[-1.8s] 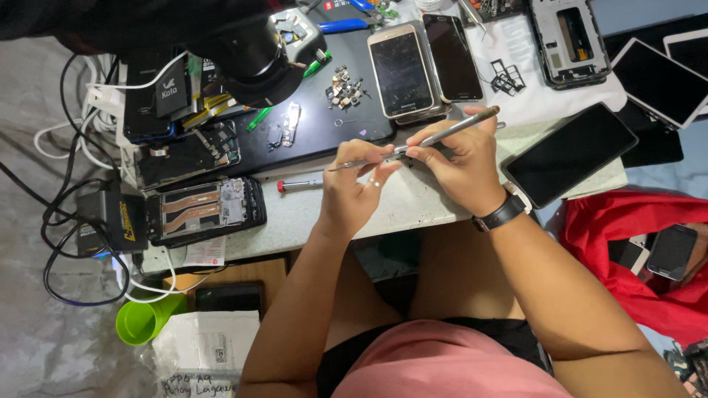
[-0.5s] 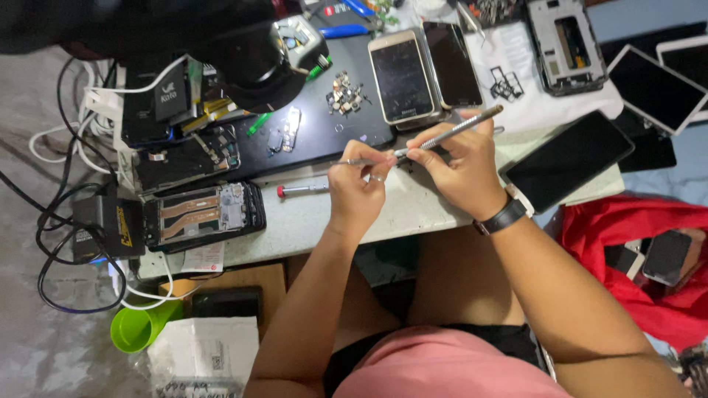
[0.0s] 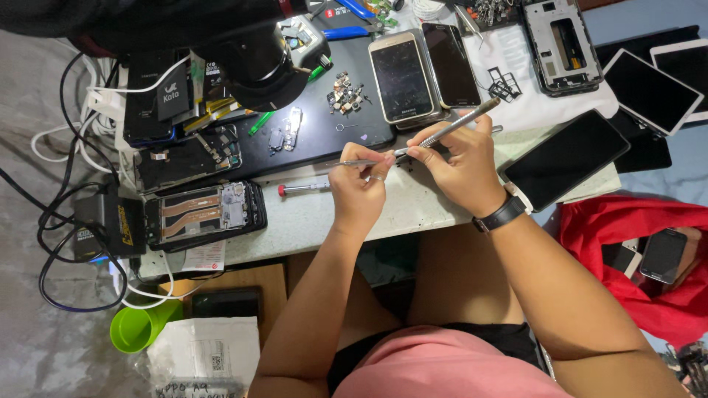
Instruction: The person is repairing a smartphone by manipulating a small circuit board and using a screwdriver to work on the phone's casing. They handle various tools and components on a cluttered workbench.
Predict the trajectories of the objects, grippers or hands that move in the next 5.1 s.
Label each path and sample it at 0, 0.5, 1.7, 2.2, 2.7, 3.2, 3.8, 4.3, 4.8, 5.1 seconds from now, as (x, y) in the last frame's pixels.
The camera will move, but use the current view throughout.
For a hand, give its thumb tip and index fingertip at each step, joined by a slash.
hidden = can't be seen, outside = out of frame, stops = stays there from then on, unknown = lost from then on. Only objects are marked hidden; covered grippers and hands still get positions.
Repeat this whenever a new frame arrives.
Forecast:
thin metal pry tool: (360, 163) (350, 170) (354, 163) (354, 172) (357, 170) (355, 165) (356, 167) (357, 174) (364, 179) (380, 198)
metal tool with long ribbed handle: (457, 124) (460, 125) (469, 122) (471, 124) (477, 117) (478, 119) (476, 123) (477, 134) (472, 130) (471, 128)
left hand: (391, 158)/(380, 161) (383, 161)/(368, 164) (389, 159)/(377, 160) (389, 165)/(373, 164) (395, 162)/(381, 159) (390, 159)/(376, 160) (392, 160)/(376, 162) (393, 166)/(380, 166) (398, 173)/(387, 173) (409, 182)/(400, 186)
right hand: (408, 152)/(415, 150) (412, 149)/(418, 147) (420, 146)/(423, 148) (424, 146)/(429, 147) (427, 141)/(430, 141) (427, 143)/(433, 144) (427, 147)/(433, 149) stops

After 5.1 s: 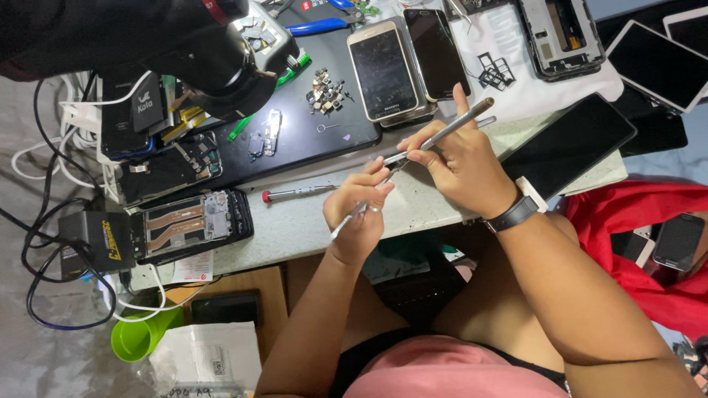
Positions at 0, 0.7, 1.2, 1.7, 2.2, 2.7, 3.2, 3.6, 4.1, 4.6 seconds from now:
thin metal pry tool: (363, 202) (370, 197) (374, 162) (372, 155) (371, 156) (370, 158) (360, 172) (339, 173) (341, 166) (347, 173)
metal tool with long ribbed handle: (455, 126) (455, 130) (446, 108) (443, 106) (448, 115) (450, 117) (449, 116) (453, 110) (449, 110) (447, 111)
left hand: (393, 184)/(383, 189) (391, 179)/(388, 179) (392, 157)/(384, 161) (395, 154)/(386, 153) (394, 157)/(383, 156) (389, 157)/(379, 156) (388, 159)/(376, 160) (373, 162)/(363, 169) (379, 157)/(366, 163) (376, 166)/(368, 170)

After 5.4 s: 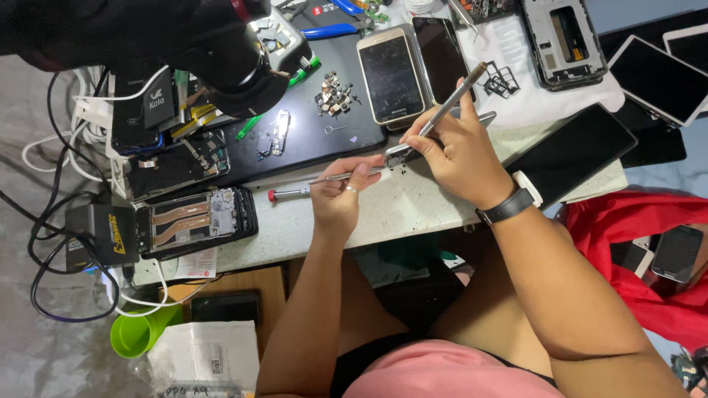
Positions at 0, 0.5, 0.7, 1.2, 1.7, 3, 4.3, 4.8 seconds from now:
silver smartphone: (437, 138) (437, 137) (436, 140) (436, 143) (450, 152) (437, 153) (428, 158) (426, 159)
thin metal pry tool: (347, 175) (347, 174) (349, 175) (348, 174) (385, 113) (392, 99) (375, 120) (382, 98)
metal tool with long ribbed handle: (451, 102) (450, 102) (445, 104) (440, 109) (551, 110) (567, 124) (523, 104) (514, 99)
left hand: (365, 165)/(373, 160) (373, 166)/(368, 163) (377, 167)/(369, 169) (380, 168)/(373, 170) (409, 134)/(397, 118) (412, 124)/(406, 103) (401, 132)/(382, 118) (397, 127)/(387, 98)
right hand: (408, 137)/(413, 140) (407, 138)/(413, 139) (407, 140)/(413, 140) (404, 145)/(413, 141) (498, 123)/(493, 120) (531, 126)/(522, 119) (435, 134)/(438, 127) (432, 131)/(438, 126)

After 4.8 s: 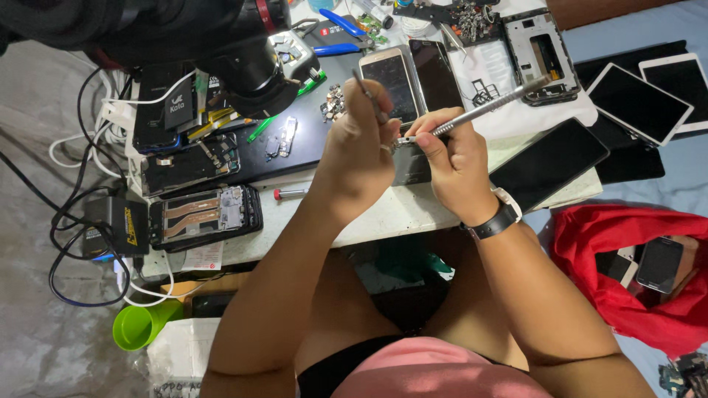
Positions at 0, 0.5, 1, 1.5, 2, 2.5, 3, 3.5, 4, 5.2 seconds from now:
silver smartphone: (412, 159) (413, 159) (412, 158) (415, 159) (413, 163) (411, 158) (414, 168) (416, 170) (415, 174) (412, 166)
thin metal pry tool: (372, 102) (365, 106) (369, 99) (378, 105) (367, 145) (353, 164) (355, 185) (357, 195) (364, 194) (355, 180)
metal tool with long ribbed handle: (490, 106) (495, 107) (494, 106) (498, 113) (492, 129) (502, 143) (503, 160) (507, 172) (504, 183) (495, 165)
left hand: (386, 129)/(375, 102) (385, 128)/(371, 102) (389, 123)/(377, 100) (390, 125)/(383, 100) (392, 140)/(372, 131) (381, 164)/(360, 159) (386, 180)/(365, 176) (386, 186)/(365, 186) (393, 182)/(372, 180) (386, 171)/(368, 169)
right hand: (417, 133)/(424, 129) (422, 133)/(428, 129) (422, 132)/(427, 128) (422, 135)/(428, 131) (422, 143)/(428, 141) (430, 153)/(431, 151) (430, 168)/(432, 163) (432, 170)/(434, 166) (429, 174)/(433, 171) (427, 165)/(430, 162)

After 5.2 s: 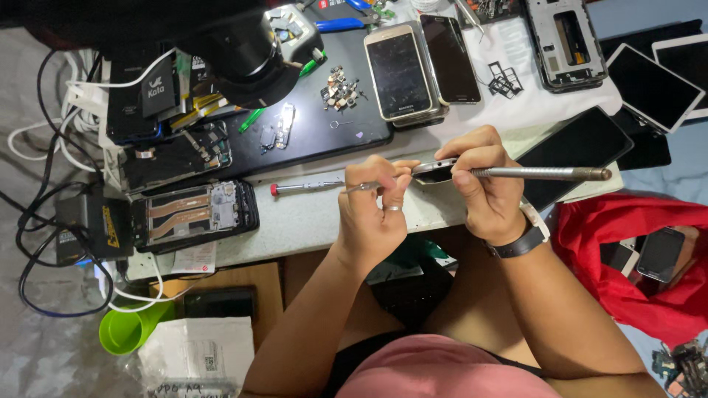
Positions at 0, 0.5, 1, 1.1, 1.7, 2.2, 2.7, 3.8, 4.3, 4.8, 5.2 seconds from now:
silver smartphone: (437, 171) (437, 171) (434, 159) (434, 157) (440, 168) (452, 172) (454, 163) (444, 150) (438, 147) (437, 142) (438, 139)
thin metal pry tool: (371, 186) (370, 172) (362, 176) (362, 168) (372, 195) (387, 205) (391, 186) (377, 166) (380, 160) (379, 157) (376, 157)
metal tool with long ribbed handle: (535, 174) (535, 167) (528, 143) (531, 141) (535, 163) (560, 195) (574, 162) (554, 146) (547, 146) (550, 136) (556, 127)
left hand: (405, 174)/(387, 174) (405, 170)/(386, 167) (397, 165)/(375, 164) (396, 164)/(375, 163) (404, 180)/(385, 179) (413, 184)/(400, 185) (414, 172)/(401, 169) (399, 158)/(385, 153) stops
right hand: (455, 172)/(457, 167) (457, 168)/(459, 167) (454, 153)/(456, 152) (456, 154)/(456, 153) (462, 167)/(462, 169) (483, 184)/(482, 173) (496, 154)/(492, 158) (476, 142)/(478, 145) (466, 137)/(470, 140) (467, 134)/(472, 135) (469, 128)/(473, 131)

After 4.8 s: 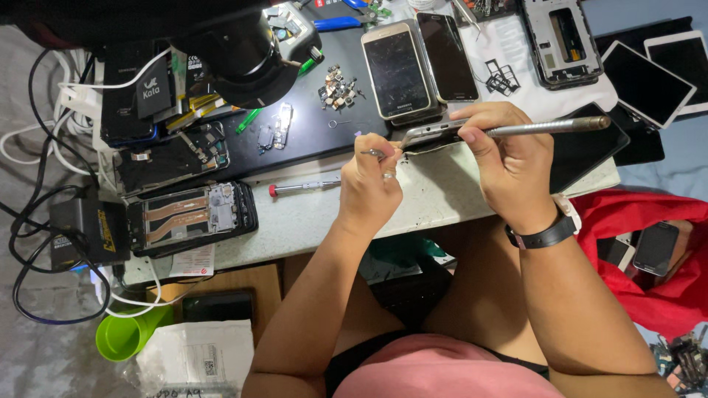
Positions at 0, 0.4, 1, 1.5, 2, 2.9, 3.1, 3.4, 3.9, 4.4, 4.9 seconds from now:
silver smartphone: (434, 137) (434, 133) (434, 138) (434, 137) (452, 141) (438, 157) (431, 156) (426, 157) (428, 154) (428, 157) (429, 160)
thin metal pry tool: (376, 153) (373, 153) (373, 158) (373, 158) (393, 149) (368, 139) (364, 142) (366, 149) (369, 153) (371, 139) (368, 151)
metal tool with long ribbed handle: (543, 128) (549, 119) (543, 124) (550, 122) (598, 143) (506, 132) (482, 130) (468, 133) (470, 133) (469, 133) (466, 142)
left hand: (390, 157)/(381, 145) (391, 154)/(380, 146) (392, 158)/(379, 152) (391, 156)/(379, 152) (395, 161)/(398, 150) (387, 151)/(376, 139) stops
right hand: (463, 127)/(467, 129) (465, 121)/(468, 125) (464, 124)/(466, 125) (468, 121)/(471, 124) (521, 140)/(513, 142) (453, 148)/(464, 147) (430, 147)/(444, 147) (412, 148)/(425, 145) (414, 148)/(427, 145) (412, 149)/(427, 146) (413, 154)/(427, 149)

